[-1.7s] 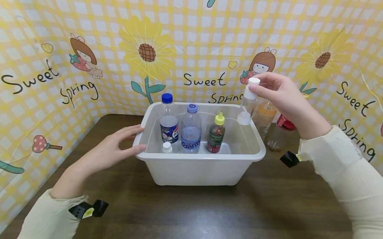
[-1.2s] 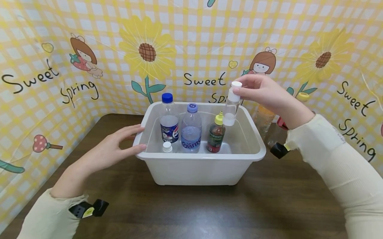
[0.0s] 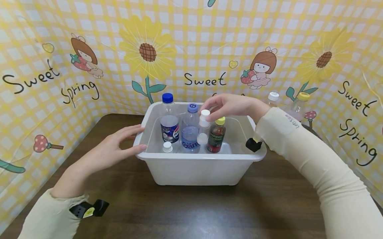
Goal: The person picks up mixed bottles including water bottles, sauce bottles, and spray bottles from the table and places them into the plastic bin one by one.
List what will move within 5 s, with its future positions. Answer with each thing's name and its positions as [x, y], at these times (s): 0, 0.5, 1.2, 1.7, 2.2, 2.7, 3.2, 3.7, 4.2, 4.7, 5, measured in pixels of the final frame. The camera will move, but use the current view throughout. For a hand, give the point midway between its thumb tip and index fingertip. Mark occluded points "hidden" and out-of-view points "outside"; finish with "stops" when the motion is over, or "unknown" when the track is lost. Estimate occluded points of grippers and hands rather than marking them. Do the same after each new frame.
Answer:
small clear bottle with white cap: [204, 128] [195, 139] [186, 146] [183, 148] stops
right hand: [197, 118] [189, 129] [179, 142] [176, 145] [174, 147] [174, 147] [177, 137] [184, 118] [202, 107] [227, 98] [253, 88]

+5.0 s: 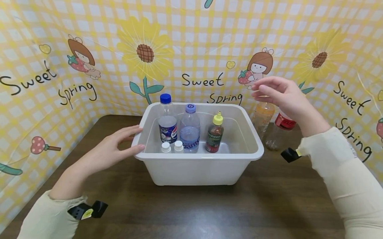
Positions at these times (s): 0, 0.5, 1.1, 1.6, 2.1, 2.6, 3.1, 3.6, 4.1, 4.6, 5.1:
cola bottle with red label and yellow cap: [284, 123] [284, 123] [284, 123] [285, 123] [285, 122] [287, 120] [289, 117] [290, 112] [292, 108] [293, 104] [294, 100]
right hand: [249, 88] [290, 87] [298, 97] [286, 101] [285, 103] [286, 100] [289, 95] [290, 89] [292, 83] [294, 80] [296, 76]

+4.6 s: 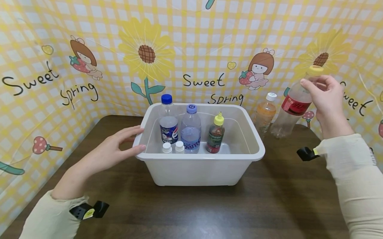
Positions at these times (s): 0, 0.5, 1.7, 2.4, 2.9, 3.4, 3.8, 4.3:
cola bottle with red label and yellow cap: [294, 105] [295, 100] [296, 88] [295, 77] [284, 75] [271, 77] [260, 83] [250, 89]
right hand: [295, 80] [297, 76] [301, 59] [305, 45] [293, 42] [277, 44] [264, 49] [252, 56]

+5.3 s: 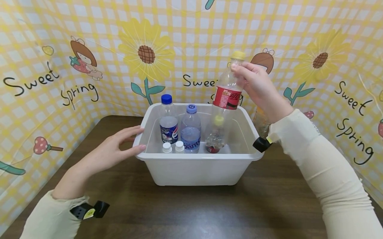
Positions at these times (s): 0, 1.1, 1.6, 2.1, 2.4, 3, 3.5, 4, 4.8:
cola bottle with red label and yellow cap: [226, 101] [207, 109] [202, 117] [199, 127] [198, 131] [197, 135] stops
right hand: [225, 70] [203, 80] [197, 88] [190, 102] [189, 109] [188, 115] [189, 116] [193, 107] [217, 88]

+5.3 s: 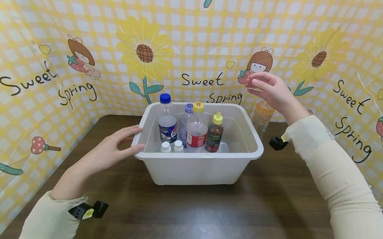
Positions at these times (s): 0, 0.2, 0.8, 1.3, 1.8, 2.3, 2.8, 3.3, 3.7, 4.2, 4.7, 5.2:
orange-label bottle with white cap: [262, 116] [262, 116] [262, 116] [262, 116] [263, 114] [263, 115] [264, 114] [263, 112] [263, 111] [263, 109] [265, 105] [268, 101]
right hand: [242, 81] [251, 81] [264, 87] [267, 92] [263, 97] [261, 97] [261, 96] [261, 94] [260, 92] [261, 88] [265, 82] [268, 76]

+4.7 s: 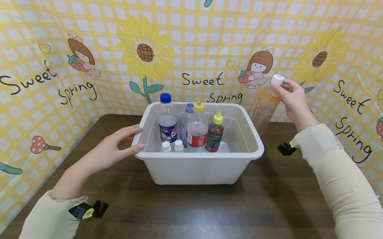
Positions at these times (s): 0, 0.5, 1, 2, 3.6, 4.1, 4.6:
orange-label bottle with white cap: [266, 106] [269, 101] [269, 97] [268, 90] [260, 85] [250, 88] [242, 96]
right hand: [265, 82] [268, 76] [268, 73] [270, 62] [260, 54] [250, 55] [240, 65]

